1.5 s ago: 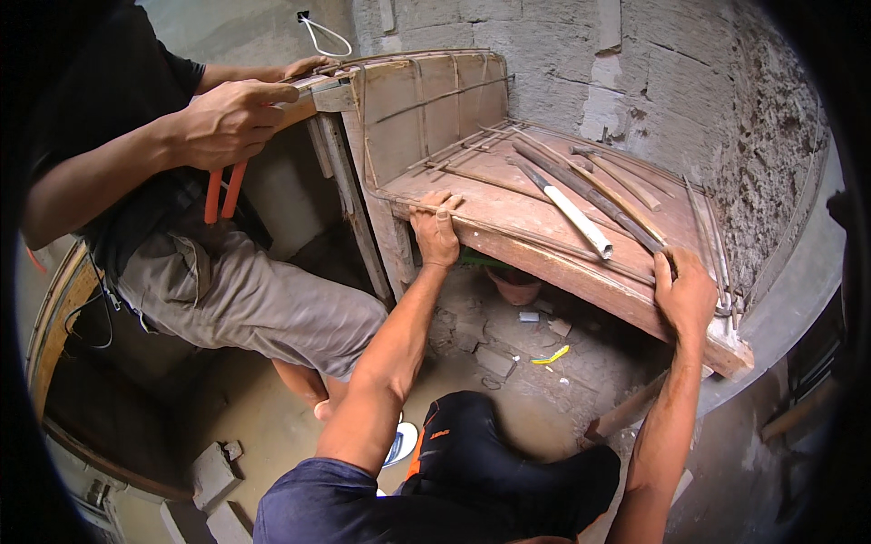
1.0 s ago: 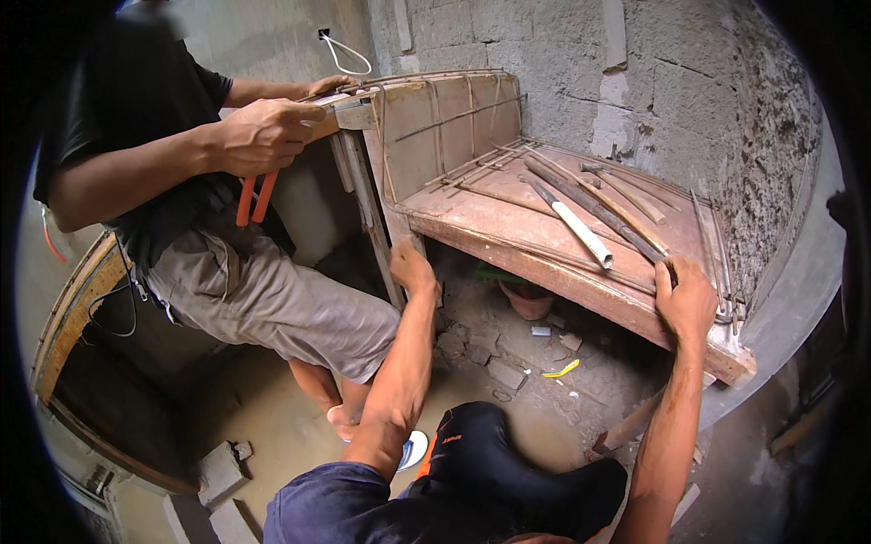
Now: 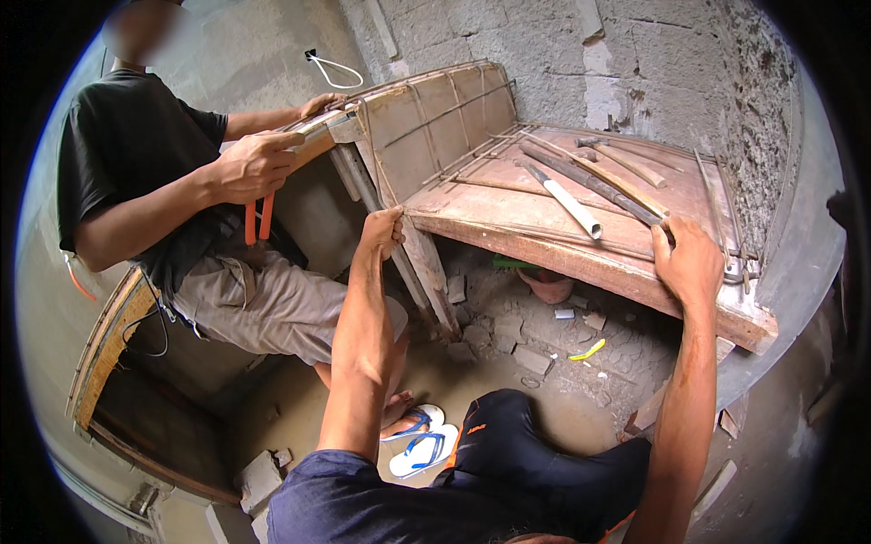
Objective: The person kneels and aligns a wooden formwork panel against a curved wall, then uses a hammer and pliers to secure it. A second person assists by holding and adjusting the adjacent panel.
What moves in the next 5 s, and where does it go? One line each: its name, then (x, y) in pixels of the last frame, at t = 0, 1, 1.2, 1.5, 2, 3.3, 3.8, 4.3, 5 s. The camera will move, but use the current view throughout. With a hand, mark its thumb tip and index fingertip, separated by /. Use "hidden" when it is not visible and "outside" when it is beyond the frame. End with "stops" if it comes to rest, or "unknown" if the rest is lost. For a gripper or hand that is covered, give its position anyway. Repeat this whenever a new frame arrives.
long bent steel rebar rod: (538, 233) (536, 231) (539, 233) (536, 231) (536, 231) (536, 231) (547, 228) (559, 223) (574, 228)
left hand: (401, 206)/(402, 217) (393, 218)/(397, 223) (392, 218)/(397, 224) (383, 215)/(386, 219) (386, 215)/(390, 218) (426, 230)/(422, 218) (483, 170)/(486, 181) (514, 169)/(505, 178) (510, 169)/(497, 181)

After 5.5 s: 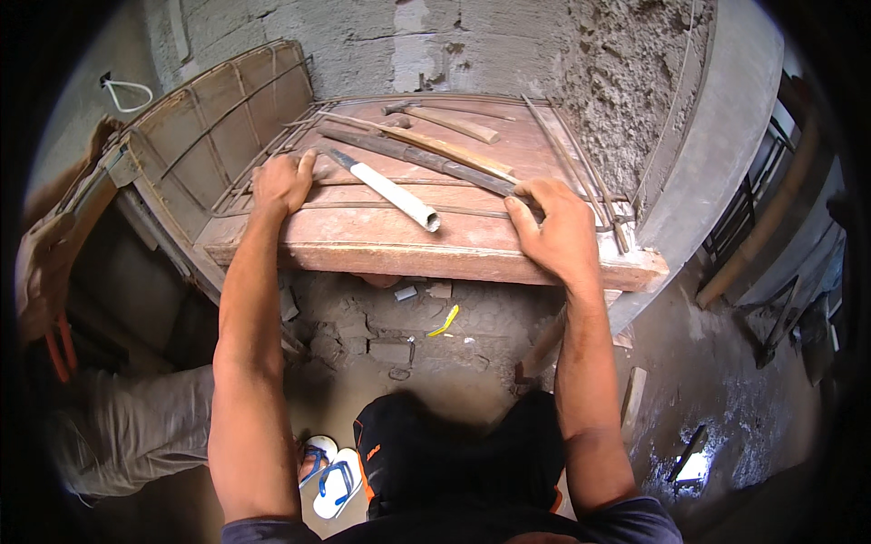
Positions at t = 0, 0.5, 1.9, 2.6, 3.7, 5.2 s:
long bent steel rebar rod: (401, 207) (388, 200) (378, 205) stops
right hand: (515, 204)/(523, 193) (476, 344)/(471, 341) (439, 403)/(438, 397) (461, 407)/(462, 403) stops

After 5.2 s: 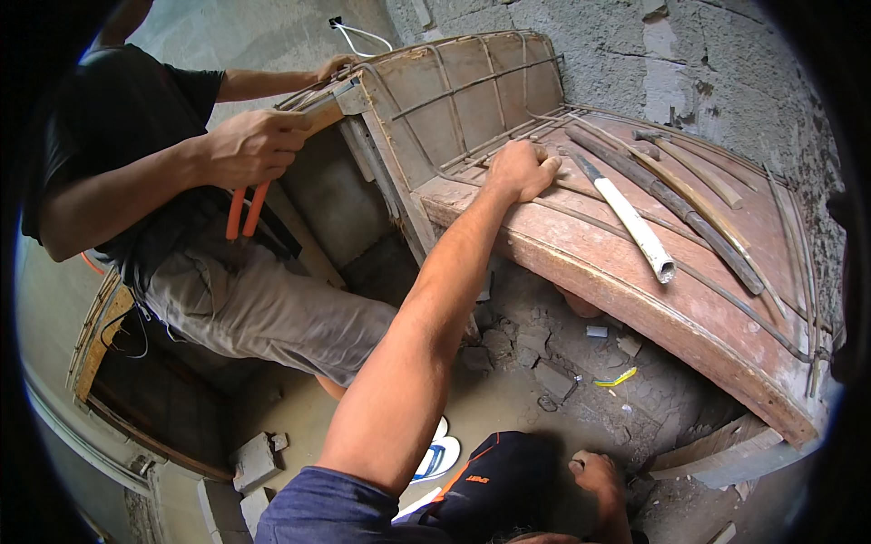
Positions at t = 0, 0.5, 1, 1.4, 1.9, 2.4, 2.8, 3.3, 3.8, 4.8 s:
left hand: (558, 162)/(545, 167) (558, 162)/(544, 167) (557, 163)/(543, 166) (557, 163)/(545, 167) (555, 161)/(542, 168) (547, 157)/(530, 163) (544, 157)/(524, 164) stops

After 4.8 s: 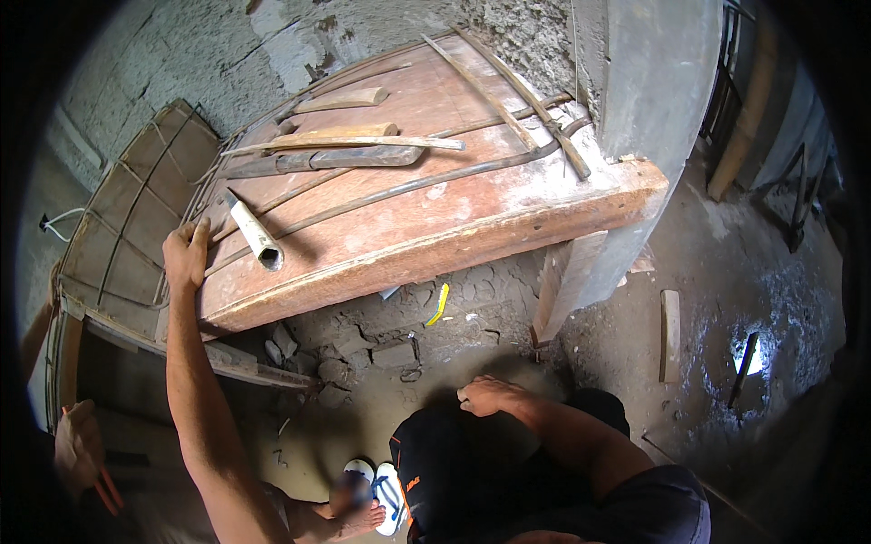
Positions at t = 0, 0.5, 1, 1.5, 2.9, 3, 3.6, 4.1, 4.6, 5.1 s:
short pale wooden block: (670, 336) (670, 336) (670, 336) (670, 336) (670, 330) (670, 328) (670, 324) (755, 252) (696, 152) (504, 219)
left hand: (205, 219)/(202, 242) (204, 220)/(201, 243) (204, 219)/(201, 244) (204, 214)/(198, 239) (208, 220)/(206, 243) (208, 220)/(207, 243) (216, 216)/(216, 230) (220, 214)/(221, 232) (218, 212)/(219, 226) (222, 212)/(222, 220)
right hand: (464, 409)/(469, 404) (462, 408)/(467, 403) (464, 409)/(466, 405) (466, 410)/(468, 407) (658, 348)/(675, 335) (664, 353)/(687, 340) (661, 340)/(669, 346) (734, 302)/(756, 295) (744, 231)/(777, 177) (633, 266)/(619, 189)

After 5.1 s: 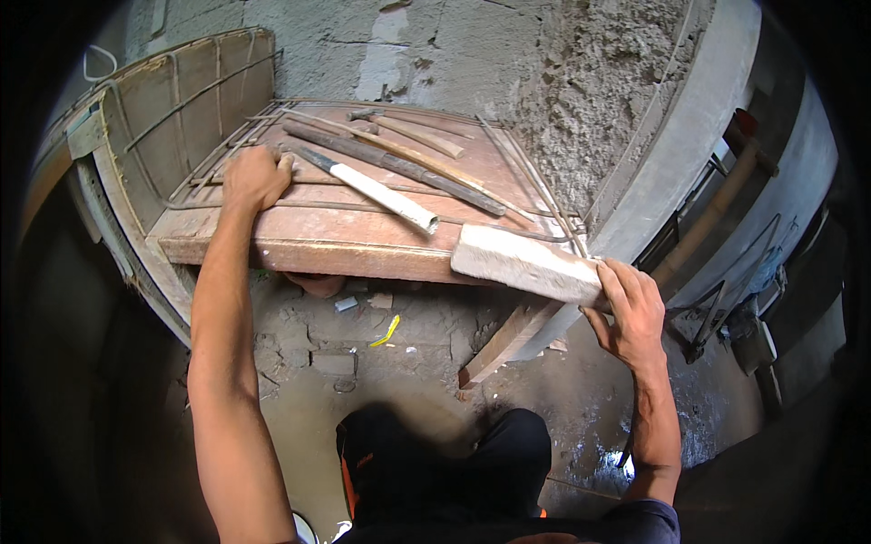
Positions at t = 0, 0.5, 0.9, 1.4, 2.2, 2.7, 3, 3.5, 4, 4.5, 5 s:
short pale wooden block: (531, 267) (486, 226) (464, 232) (457, 227) (445, 222) (434, 219) (431, 221) (447, 239) (447, 239) (386, 241) (392, 322)
left hand: (291, 159)/(277, 166) (290, 158)/(276, 165) (289, 158)/(272, 165) (287, 157)/(271, 168) (286, 156)/(270, 162) (285, 156)/(267, 166) (282, 156)/(261, 166) (272, 193)/(269, 190) (278, 215)/(282, 203) (286, 215)/(288, 201) (296, 220)/(293, 211)
right hand: (591, 310)/(604, 266) (549, 275)/(549, 218) (526, 273)/(526, 214) (521, 268)/(512, 204) (504, 248)/(489, 184) (473, 258)/(449, 187) (468, 258)/(448, 194) (447, 273)/(440, 203) (528, 287)/(532, 341) (528, 268)/(517, 309) (497, 348)/(524, 341)

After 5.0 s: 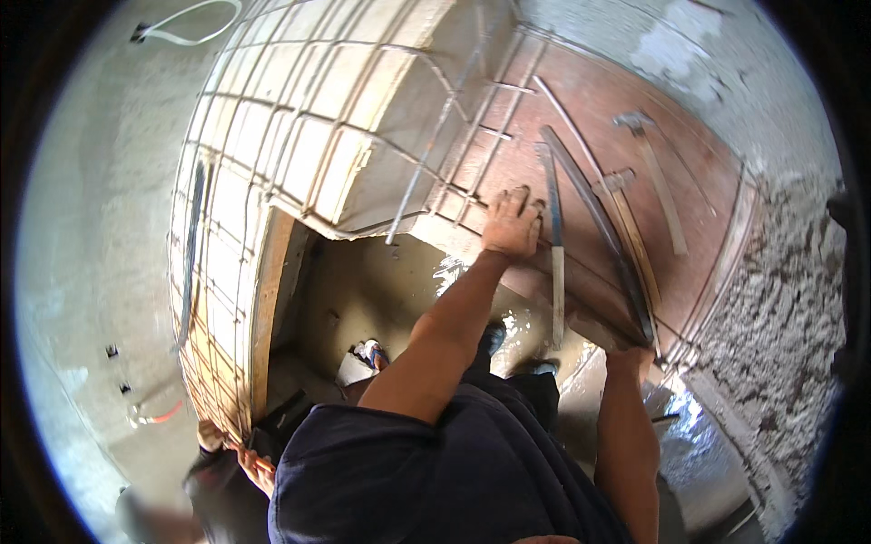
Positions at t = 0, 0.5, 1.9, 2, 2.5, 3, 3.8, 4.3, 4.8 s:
short pale wooden block: (569, 313) (587, 318) (595, 316) stops
left hand: (537, 222)/(537, 202) (542, 229)/(540, 208) (398, 179)/(396, 159) (393, 172)/(391, 165) (401, 166)/(391, 167) stops
right hand: (617, 346)/(636, 348) (623, 348)/(631, 344) (621, 342)/(632, 331) stops

